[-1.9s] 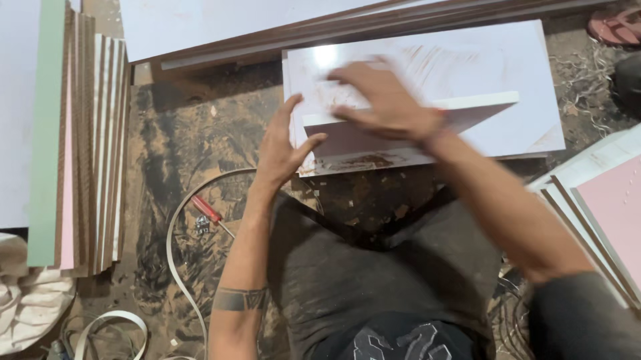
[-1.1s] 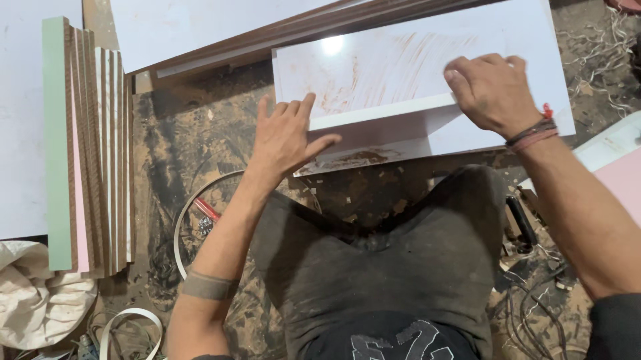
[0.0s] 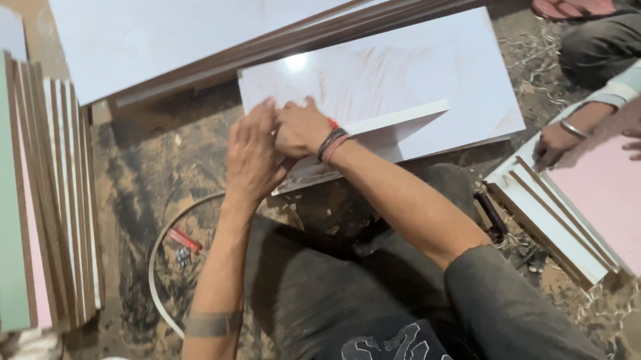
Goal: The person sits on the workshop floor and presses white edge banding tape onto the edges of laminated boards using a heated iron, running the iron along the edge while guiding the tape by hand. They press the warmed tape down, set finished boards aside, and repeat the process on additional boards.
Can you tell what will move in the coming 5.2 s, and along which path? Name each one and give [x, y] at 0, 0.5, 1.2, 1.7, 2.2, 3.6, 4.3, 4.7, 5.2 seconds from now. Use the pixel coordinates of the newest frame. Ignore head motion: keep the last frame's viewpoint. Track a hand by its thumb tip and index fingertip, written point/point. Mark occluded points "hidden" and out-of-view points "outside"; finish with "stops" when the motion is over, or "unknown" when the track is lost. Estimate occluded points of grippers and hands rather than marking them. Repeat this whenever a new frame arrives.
small pink laminated board: [371, 135] [358, 141] [348, 148] [356, 152] [361, 207] outside [628, 304] stops
white edge banding tape: [152, 268] [152, 268] [152, 268] [152, 268] [152, 268] [152, 268] [152, 268] [152, 268] [153, 241]
left hand: [303, 153]/[269, 99] [304, 119]/[275, 97] [293, 111]/[275, 100] [262, 111]/[254, 100] [294, 226]/[295, 215] [330, 212]/[334, 200] [349, 217]/[349, 211] [262, 196]/[257, 180] [259, 183]/[255, 183]
right hand: [280, 135]/[277, 118] [385, 89]/[391, 94] [377, 99]/[391, 103] [398, 82]/[407, 89] [427, 192]/[413, 182] outside [628, 280]/outside [404, 170]/[405, 144] [362, 141]/[345, 115]

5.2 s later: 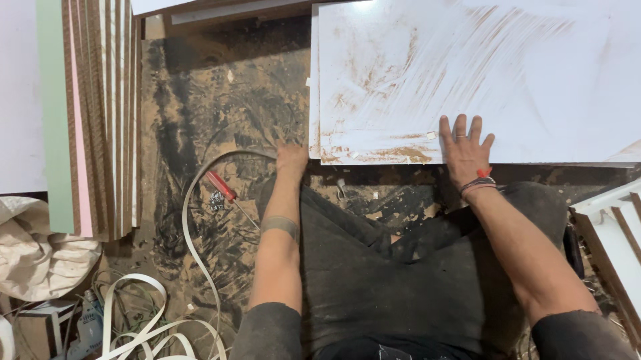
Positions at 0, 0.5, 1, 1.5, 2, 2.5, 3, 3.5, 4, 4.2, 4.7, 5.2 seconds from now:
long white laminated board with glue stains: [481, 80] [481, 80] [481, 80] [507, 143] [477, 194] [483, 199] [469, 198] [470, 195] [426, 183] [426, 182] [424, 183] [464, 187]
white edge banding tape: [186, 220] [165, 227] [200, 248] [185, 269] [179, 290] outside [416, 331] [400, 311] [275, 268] [306, 296] outside outside
left hand: [306, 147]/[301, 145] [233, 151]/[225, 156] [301, 220]/[301, 212] [317, 236]/[318, 227] [320, 251]/[321, 243] [382, 231]/[368, 207] [379, 209]/[369, 191] [352, 206]/[344, 183] [208, 177]/[211, 158] [232, 180]/[229, 150] outside outside
right hand: [448, 132]/[437, 94] [436, 165]/[424, 135] [451, 172]/[434, 142] [535, 174]/[501, 162] [465, 204]/[441, 198] [445, 239]/[439, 197] [480, 223]/[478, 198] [530, 210]/[530, 196] outside outside outside [570, 232]/[582, 224]

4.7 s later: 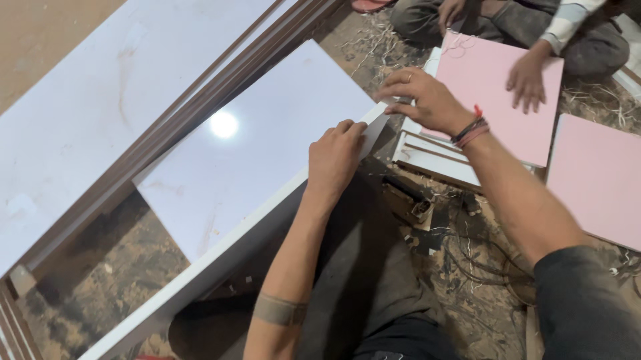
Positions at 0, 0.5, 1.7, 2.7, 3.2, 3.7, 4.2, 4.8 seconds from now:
long white laminated board with glue stains: [250, 235] [267, 218] [248, 234] [249, 235] [264, 225] [251, 228] [250, 230] [249, 235]
white edge banding tape: [170, 285] [199, 265] outside outside outside outside outside outside
metal clothes iron with black handle: [406, 198] [396, 192] [401, 92] [389, 96] [286, 183] [330, 138] [369, 112] [283, 197]
left hand: [359, 138]/[362, 125] [362, 130]/[361, 125] [358, 127]/[351, 129] [328, 154]/[321, 157] [260, 219]/[256, 218] [241, 231]/[237, 230] [243, 230]/[239, 228] [227, 250]/[221, 248]
right hand: [386, 112]/[379, 92] [385, 182]/[391, 171] [383, 53]/[397, 51] [371, 54]/[384, 44] [261, 152]/[280, 142] [312, 111]/[315, 95] [358, 75]/[361, 67] [259, 176]/[263, 160]

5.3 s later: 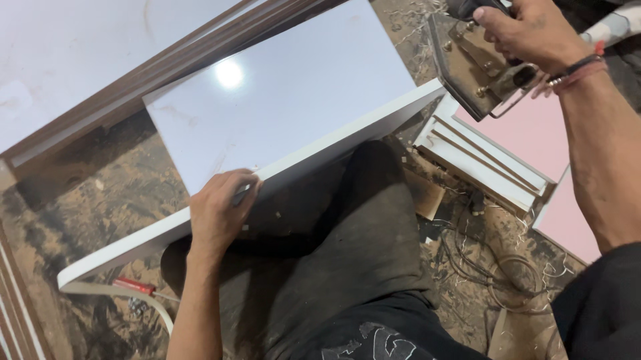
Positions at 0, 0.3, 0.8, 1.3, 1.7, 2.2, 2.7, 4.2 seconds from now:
long white laminated board with glue stains: [272, 180] [288, 172] [279, 179] [271, 180] [258, 185] [267, 186] [234, 212] [213, 219]
white edge banding tape: [62, 282] [42, 293] outside [15, 307] [43, 291] [12, 311] outside outside
metal clothes iron with black handle: [481, 62] [378, 109] [169, 231] [283, 155] [468, 63] [262, 174] [80, 285] [9, 329]
left hand: [258, 183]/[252, 180] [254, 183]/[249, 182] [168, 232]/[157, 230] [158, 229]/[148, 221] [162, 230]/[151, 221] [162, 231]/[151, 221] [87, 272]/[71, 266] [46, 271]/[51, 274]
right hand: [482, 16]/[487, 27] [378, 68]/[384, 60] [167, 173]/[183, 153] [296, 104]/[299, 85] [483, 10]/[493, 27] [281, 115]/[288, 102] [74, 225]/[97, 201] [17, 245]/[41, 221]

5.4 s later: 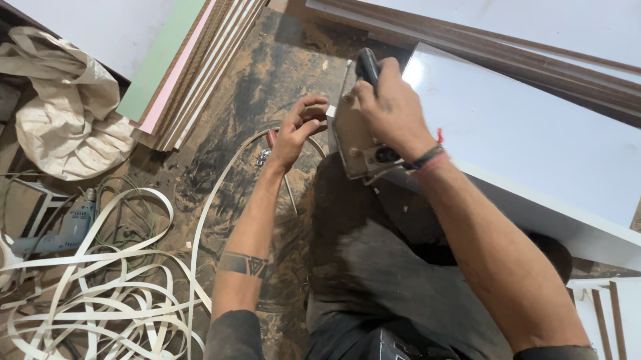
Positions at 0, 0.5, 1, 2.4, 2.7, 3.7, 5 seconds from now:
long white laminated board with glue stains: [501, 198] [522, 206] [559, 215] [525, 214] [537, 209] [491, 210] [502, 194]
metal clothes iron with black handle: [366, 125] [458, 162] [437, 170] [568, 322] [562, 320] stops
left hand: [320, 121]/[326, 97] [328, 117]/[331, 107] [318, 117]/[322, 109] [309, 104]/[308, 101] [358, 90]/[350, 85] [529, 229]/[563, 173] [368, 115]/[362, 94]
right hand: [362, 83]/[381, 75] [465, 128]/[475, 125] [417, 119]/[429, 115] [546, 301]/[555, 292] outside outside outside

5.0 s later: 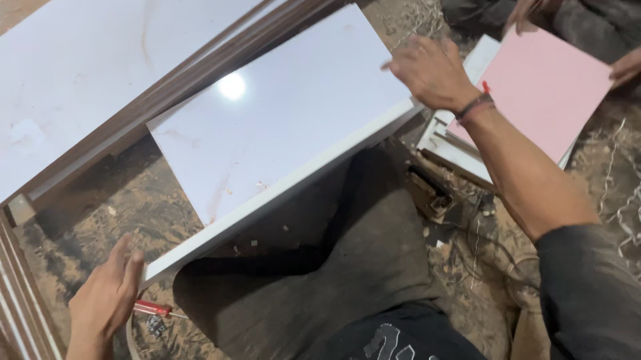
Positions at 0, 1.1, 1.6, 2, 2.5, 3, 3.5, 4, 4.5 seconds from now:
long white laminated board with glue stains: [280, 195] [301, 188] [284, 192] [279, 195] [283, 193] [297, 180] [294, 171] [298, 180] [295, 184]
left hand: [137, 255]/[123, 237] [206, 209]/[195, 189] [209, 206]/[199, 189] [211, 208]/[201, 192] [211, 209]/[202, 196] [200, 194]/[198, 190] [200, 198]/[199, 196] [213, 205]/[213, 199] [220, 207]/[217, 192]
right hand: [398, 66]/[392, 62] [232, 192]/[237, 173] [443, 21]/[409, 54] [463, 67]/[460, 75] [460, 68]/[462, 74] [378, 221]/[383, 217] [368, 195]/[374, 174] [361, 196]/[365, 183] [420, 154]/[426, 155]

